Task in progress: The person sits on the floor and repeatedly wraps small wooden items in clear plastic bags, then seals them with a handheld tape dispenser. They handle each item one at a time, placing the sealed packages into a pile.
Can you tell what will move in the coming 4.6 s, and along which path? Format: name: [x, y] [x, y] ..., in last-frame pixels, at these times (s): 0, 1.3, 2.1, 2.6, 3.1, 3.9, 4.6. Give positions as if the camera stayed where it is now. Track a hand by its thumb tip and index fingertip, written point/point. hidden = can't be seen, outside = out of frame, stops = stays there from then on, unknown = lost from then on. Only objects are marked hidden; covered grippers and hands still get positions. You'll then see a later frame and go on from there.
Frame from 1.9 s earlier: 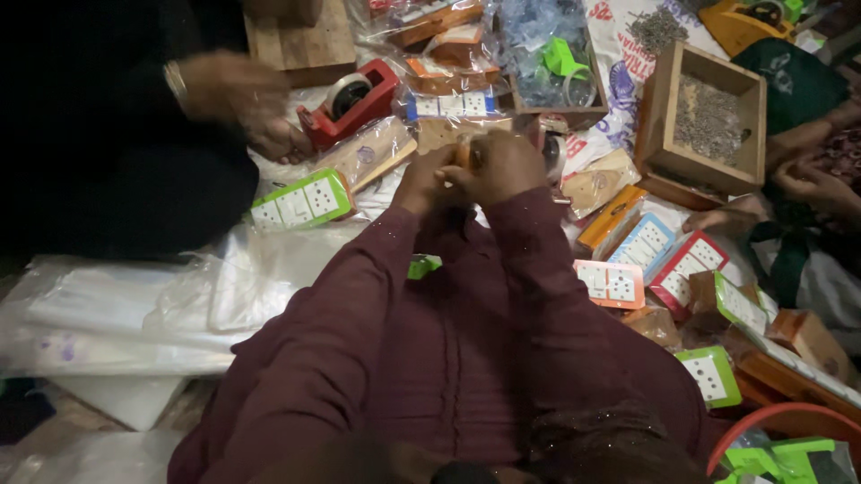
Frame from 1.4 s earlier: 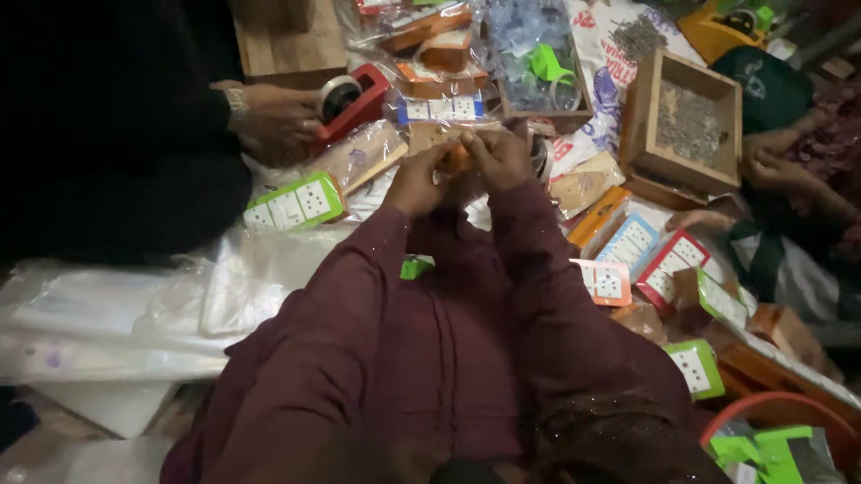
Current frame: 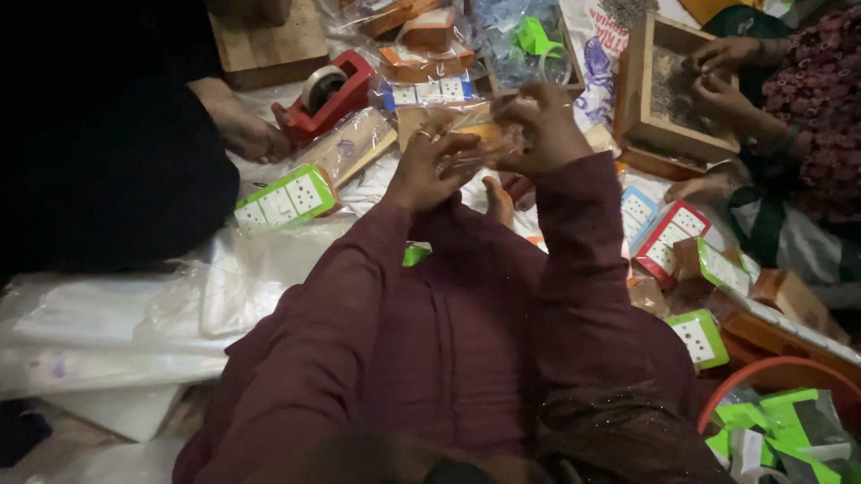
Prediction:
green-faced wooden switchboard in clear plastic: [478, 145] [459, 145] [453, 144] [453, 152] [458, 159] [448, 149] [455, 145]
left hand: [473, 173]/[473, 138] [477, 153]/[463, 113] [463, 166]/[425, 87] [464, 173]/[432, 91] [452, 154]/[408, 84] [440, 144]/[412, 77] [468, 151]/[469, 104]
right hand: [496, 152]/[501, 120] [479, 139]/[480, 136] [465, 168]/[444, 148] [468, 161]/[458, 149] [475, 150]/[481, 105] [463, 156]/[456, 138] [531, 138]/[533, 134]

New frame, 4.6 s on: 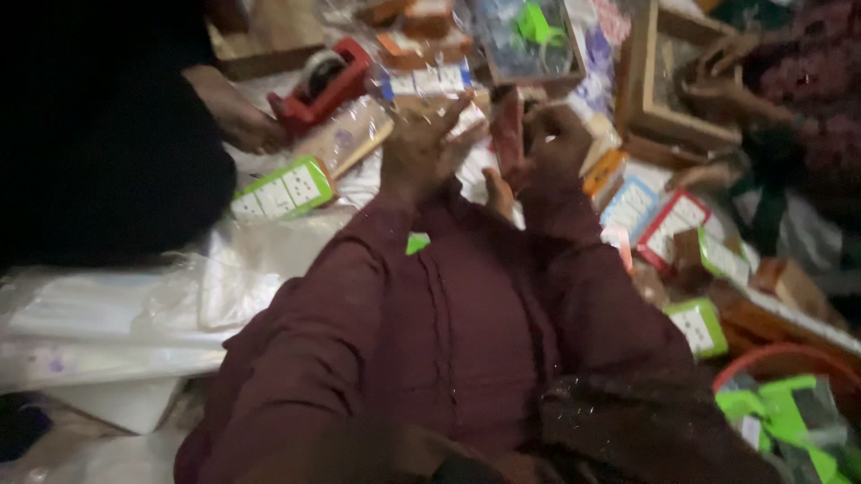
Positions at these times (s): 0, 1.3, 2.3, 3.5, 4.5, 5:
left hand: [468, 140]/[469, 91] [462, 140]/[466, 86] [457, 134]/[418, 65] [476, 133]/[423, 57] [469, 126]/[422, 50] [475, 136]/[448, 64]
right hand: [532, 127]/[533, 122] [498, 162]/[501, 161] [464, 121]/[465, 142] [529, 158]/[533, 161] [508, 141]/[510, 139] [472, 119]/[487, 137]

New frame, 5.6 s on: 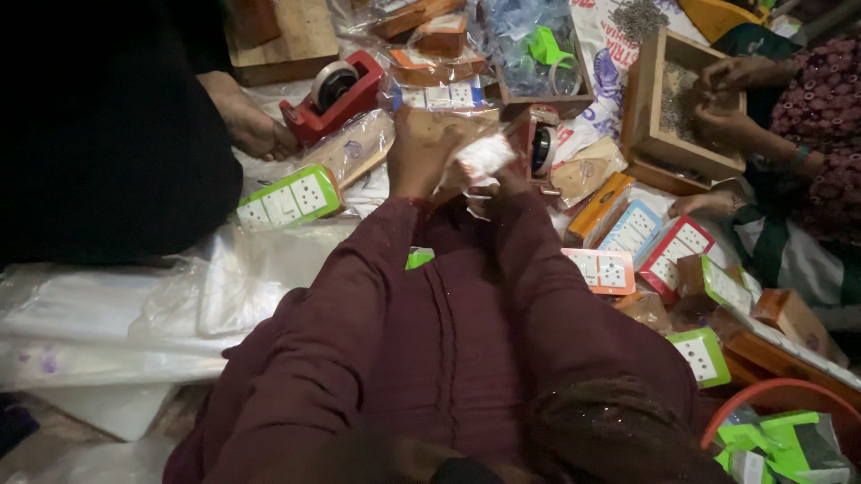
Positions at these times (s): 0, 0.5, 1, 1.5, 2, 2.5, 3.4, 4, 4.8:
green-faced wooden switchboard in clear plastic: [478, 161] [451, 138] [448, 135] [443, 131] [450, 134] [470, 140] [467, 139] [453, 135] [474, 139]
left hand: [457, 135]/[402, 106] [474, 158]/[404, 76] [475, 152]/[414, 63] [464, 160]/[413, 68] [469, 160]/[418, 70] [474, 158]/[436, 78] [475, 155]/[429, 76] [459, 138]/[401, 73] [480, 156]/[443, 78]
right hand: [475, 186]/[482, 174] [479, 146]/[489, 103] [479, 142]/[482, 132] [464, 151]/[469, 128] [472, 155]/[470, 146] [538, 128]/[546, 113] [524, 184]/[521, 184] [510, 152]/[497, 148] [488, 133]/[520, 98]

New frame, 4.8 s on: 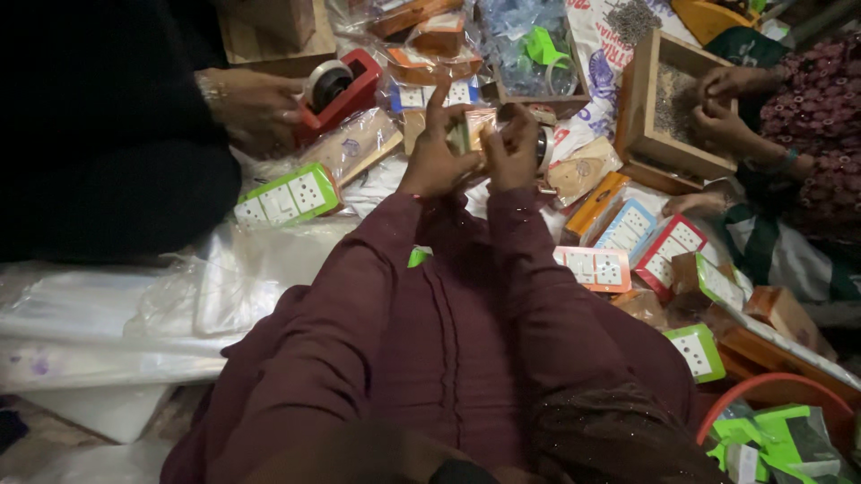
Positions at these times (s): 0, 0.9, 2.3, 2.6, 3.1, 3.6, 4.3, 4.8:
green-faced wooden switchboard in clear plastic: [474, 137] [461, 136] [488, 167] [489, 166] [489, 167] [468, 165] [472, 173] [488, 169]
left hand: [480, 154]/[443, 76] [467, 142]/[435, 69] [505, 200]/[520, 141] [499, 187]/[522, 137] [508, 179]/[514, 129] [521, 197]/[535, 156] [515, 207]/[538, 197] [511, 195]/[525, 156]
right hand: [487, 132]/[518, 97] [476, 152]/[480, 117] [543, 180]/[544, 177] [554, 158]/[537, 163] [531, 172]/[519, 177] [535, 166]/[533, 164] [521, 161]/[522, 179] [520, 179]/[530, 182]

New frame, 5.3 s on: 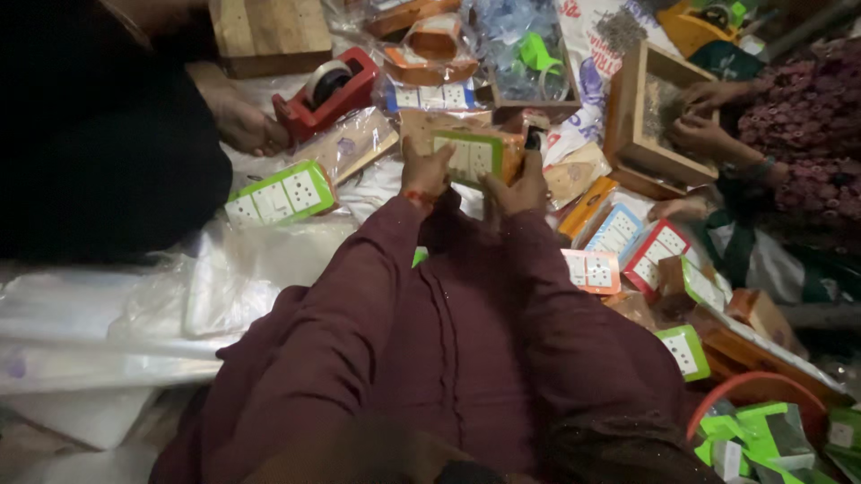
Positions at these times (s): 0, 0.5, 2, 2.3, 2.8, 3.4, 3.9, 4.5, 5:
green-faced wooden switchboard in clear plastic: [476, 156] [447, 188] [461, 170] [461, 163] [453, 166] [467, 168] [457, 169] stops
left hand: [457, 144]/[405, 138] [461, 189]/[411, 159] [450, 202]/[428, 145] [446, 192]/[417, 127] [438, 199]/[417, 123] [484, 175]/[462, 124] [487, 171]/[462, 116] [488, 172]/[461, 113] [481, 178]/[473, 127]
right hand: [485, 172]/[514, 152] [444, 241]/[452, 210] [486, 193]/[491, 193] [443, 183]/[451, 192] [441, 189]/[443, 197] [551, 159]/[543, 170] [526, 179]/[517, 187] [502, 182]/[503, 186] [474, 156]/[479, 173]

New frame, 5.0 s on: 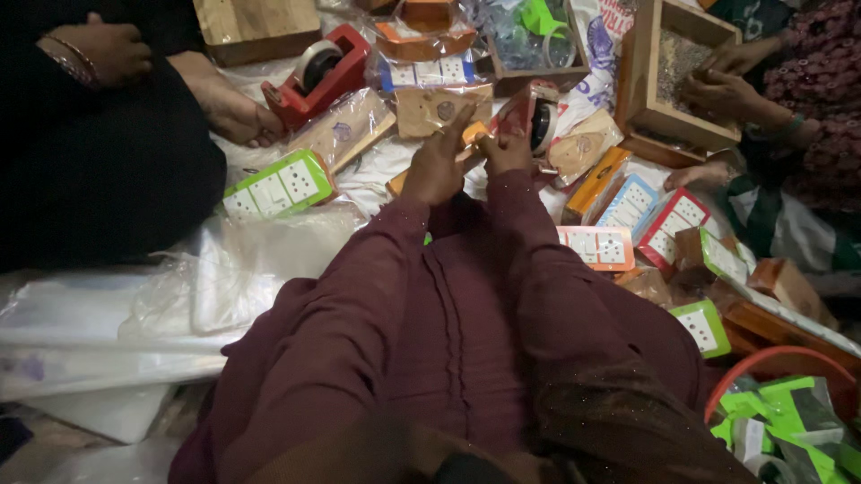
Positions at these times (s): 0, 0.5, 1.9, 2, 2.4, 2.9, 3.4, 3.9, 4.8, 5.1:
green-faced wooden switchboard in clear plastic: [444, 156] [440, 146] [595, 141] [668, 137] [662, 213] [639, 195] [605, 178] stops
stamped wooden box in clear plastic: [443, 109] [443, 109] [443, 109] [443, 109] [443, 109] [443, 109] [443, 109] [435, 112] [464, 75] [479, 99]
left hand: [482, 157]/[471, 103] [458, 150]/[449, 86] [416, 150]/[397, 115] [430, 167]/[407, 126] [441, 165]/[423, 126] [458, 206]/[444, 158] [461, 220]/[449, 171] [505, 261]/[482, 213] [457, 168]/[431, 141] [419, 126]/[400, 111]
right hand: [476, 134]/[481, 151] [467, 134]/[471, 153] [593, 130]/[589, 108] [664, 121]/[662, 101] [674, 142]/[686, 126] [624, 186]/[636, 170] [600, 185]/[615, 177] [457, 114]/[452, 102] [460, 84]/[476, 40] [497, 84]/[491, 59]

